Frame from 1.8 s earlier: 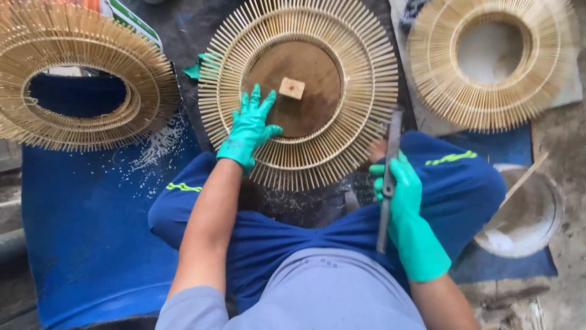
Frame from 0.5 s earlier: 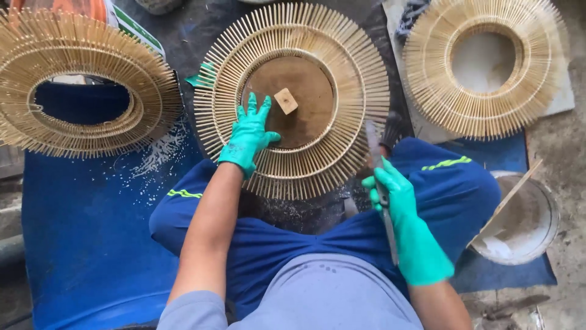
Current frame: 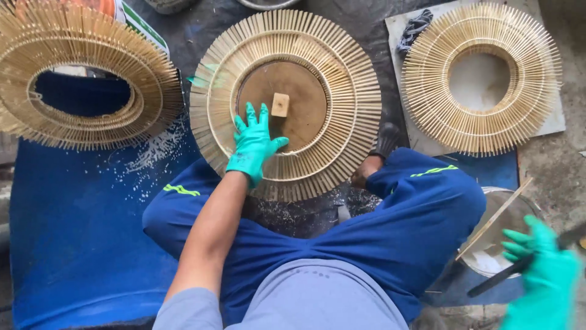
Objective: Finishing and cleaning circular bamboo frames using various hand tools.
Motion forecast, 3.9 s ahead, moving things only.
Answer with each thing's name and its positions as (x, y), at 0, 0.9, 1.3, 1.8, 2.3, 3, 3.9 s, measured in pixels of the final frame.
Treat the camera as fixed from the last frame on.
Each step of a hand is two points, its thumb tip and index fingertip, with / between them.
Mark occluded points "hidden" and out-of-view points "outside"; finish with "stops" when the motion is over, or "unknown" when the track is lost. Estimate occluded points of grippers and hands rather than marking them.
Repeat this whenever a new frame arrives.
circular bamboo frame with wooden disc center: (284, 105) (272, 100) (266, 94) (266, 94) (266, 94) (266, 94) (262, 90)
long dark metal file: (531, 259) (451, 99) (349, 84) (344, 86) (326, 105) (342, 117) (390, 101)
thin flat bamboo stick: (494, 218) (392, 101) (286, 89) (278, 63) (285, 81) (324, 117) (365, 100)
left hand: (284, 143)/(262, 104) (278, 123)/(265, 95) (257, 92)/(264, 100) (273, 103)/(272, 82) (284, 124)/(284, 121) (295, 137)/(285, 134) (275, 127)/(241, 86)
right hand: (525, 231)/(519, 240) (433, 116)/(442, 114) (333, 98)/(334, 91) (322, 92)/(322, 101) (304, 110)/(305, 89) (333, 126)/(338, 122) (372, 106)/(380, 113)

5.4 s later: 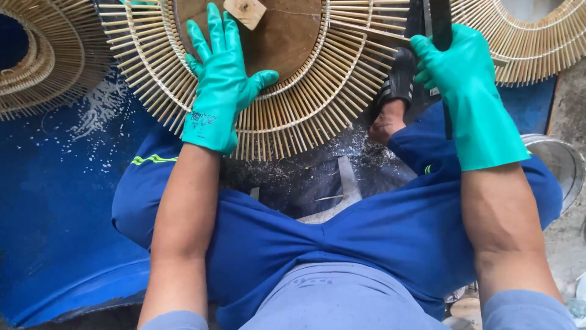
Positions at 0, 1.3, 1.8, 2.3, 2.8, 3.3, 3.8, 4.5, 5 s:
circular bamboo frame with wooden disc center: (252, 23) (256, 13) (257, 13) (263, 17) (263, 27) (265, 21) (266, 28) (267, 26) (266, 35)
long dark metal file: (442, 37) (449, 40) (377, 160) (378, 167) (378, 168) (382, 155) (378, 157) (375, 173) (371, 167)
thin flat bamboo stick: (417, 41) (414, 46) (368, 141) (362, 147) (362, 151) (367, 142) (366, 144) (360, 161) (357, 152)
left hand: (276, 81)/(224, 13) (275, 85)/(234, 18) (278, 84)/(233, 15) (272, 86)/(240, 13) stops
right hand: (415, 39)/(424, 49) (426, 49)/(431, 55) (380, 139)/(380, 116) (378, 143)/(377, 122) (374, 137)/(373, 115) (375, 134)/(370, 118) (376, 130)/(372, 117) (369, 145)/(365, 132) (367, 140)/(365, 129)

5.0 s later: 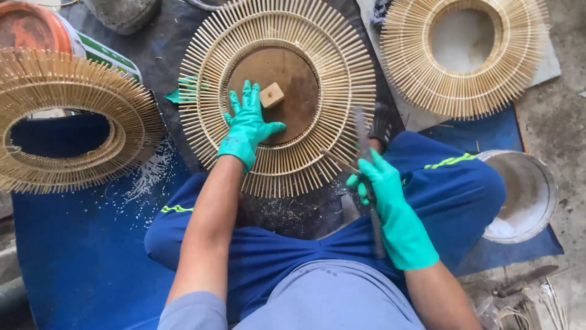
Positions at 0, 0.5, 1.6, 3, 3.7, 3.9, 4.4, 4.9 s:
long dark metal file: (369, 182) (430, 90) (350, 180) (375, 170) (356, 176) (367, 176) (371, 175) (420, 105)
thin flat bamboo stick: (355, 171) (399, 93) (340, 168) (366, 160) (347, 173) (355, 161) (361, 167) (387, 119)
right hand: (361, 159)/(359, 152) (405, 93)/(434, 64) (345, 163)/(345, 149) (368, 154)/(366, 143) (352, 163)/(354, 149) (363, 159)/(362, 149) (368, 158)/(368, 148) (394, 113)/(420, 88)

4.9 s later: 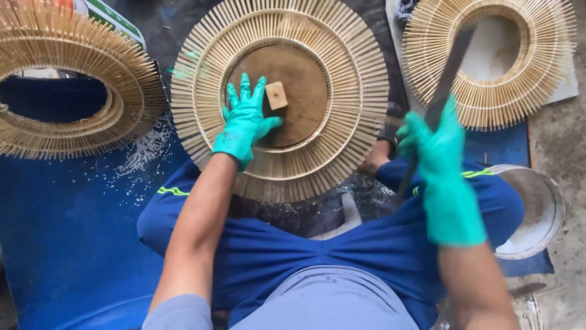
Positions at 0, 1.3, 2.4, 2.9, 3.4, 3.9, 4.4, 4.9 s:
long dark metal file: (435, 110) (403, 87) (421, 154) (396, 166) (396, 180) (399, 182) (415, 185) (396, 181)
thin flat bamboo stick: (398, 122) (378, 93) (360, 141) (334, 150) (340, 158) (344, 159) (344, 163) (346, 154)
left hand: (283, 125)/(265, 74) (276, 113)/(255, 76) unknown
right hand: (407, 117)/(437, 91) (390, 84)/(399, 85) (376, 134)/(373, 127) (347, 146)/(342, 141) (350, 156)/(346, 149) (354, 156)/(350, 150) (370, 161)/(360, 154) (355, 158)/(351, 151)

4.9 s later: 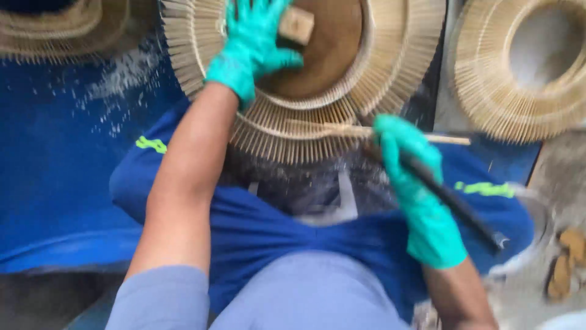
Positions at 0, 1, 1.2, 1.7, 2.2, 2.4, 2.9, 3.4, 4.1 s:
circular bamboo frame with wooden disc center: (297, 29) (295, 29) (298, 21) (302, 28) (305, 25) (307, 28) (311, 30) (309, 33) (309, 39)
long dark metal file: (428, 181) (435, 186) (442, 196) (453, 211) (447, 192) (452, 201) (466, 193) (478, 161) (474, 84)
thin flat bamboo stick: (375, 133) (377, 134) (374, 142) (375, 145) (384, 135) (385, 141) (397, 133) (426, 136) (434, 96)
right hand: (386, 141)/(383, 131) (399, 144)/(393, 131) (397, 149)/(390, 139) (398, 154)/(393, 142) (403, 146)/(400, 136) (402, 147)/(400, 136) (412, 142)/(411, 131) (421, 131)/(422, 122) (434, 90)/(442, 97)

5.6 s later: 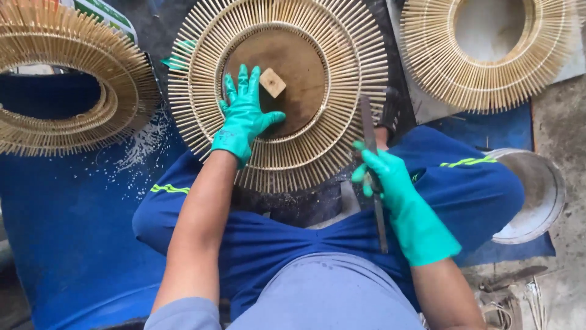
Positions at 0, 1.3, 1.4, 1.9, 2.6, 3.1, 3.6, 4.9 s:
circular bamboo frame with wooden disc center: (276, 83) (271, 76) (273, 76) (274, 72) (269, 71) stops
long dark metal file: (374, 174) (464, 72) (453, 48) (410, 63) (402, 68) (412, 111) (425, 128) (413, 77)
thin flat bamboo stick: (362, 163) (403, 83) (412, 69) (397, 75) (391, 77) (358, 100) (362, 116) (386, 86)
left hand: (282, 121)/(257, 68) (279, 113)/(251, 74) (280, 115)/(253, 72) (272, 115)/(257, 66) (278, 111)/(252, 57) (282, 107)/(251, 56) stops
right hand: (370, 153)/(362, 146) (414, 84)/(430, 74) (412, 69)/(432, 63) (391, 74)/(406, 71) (386, 75)/(401, 71) (371, 99)/(376, 89) (367, 112)/(367, 105) (388, 84)/(393, 88)

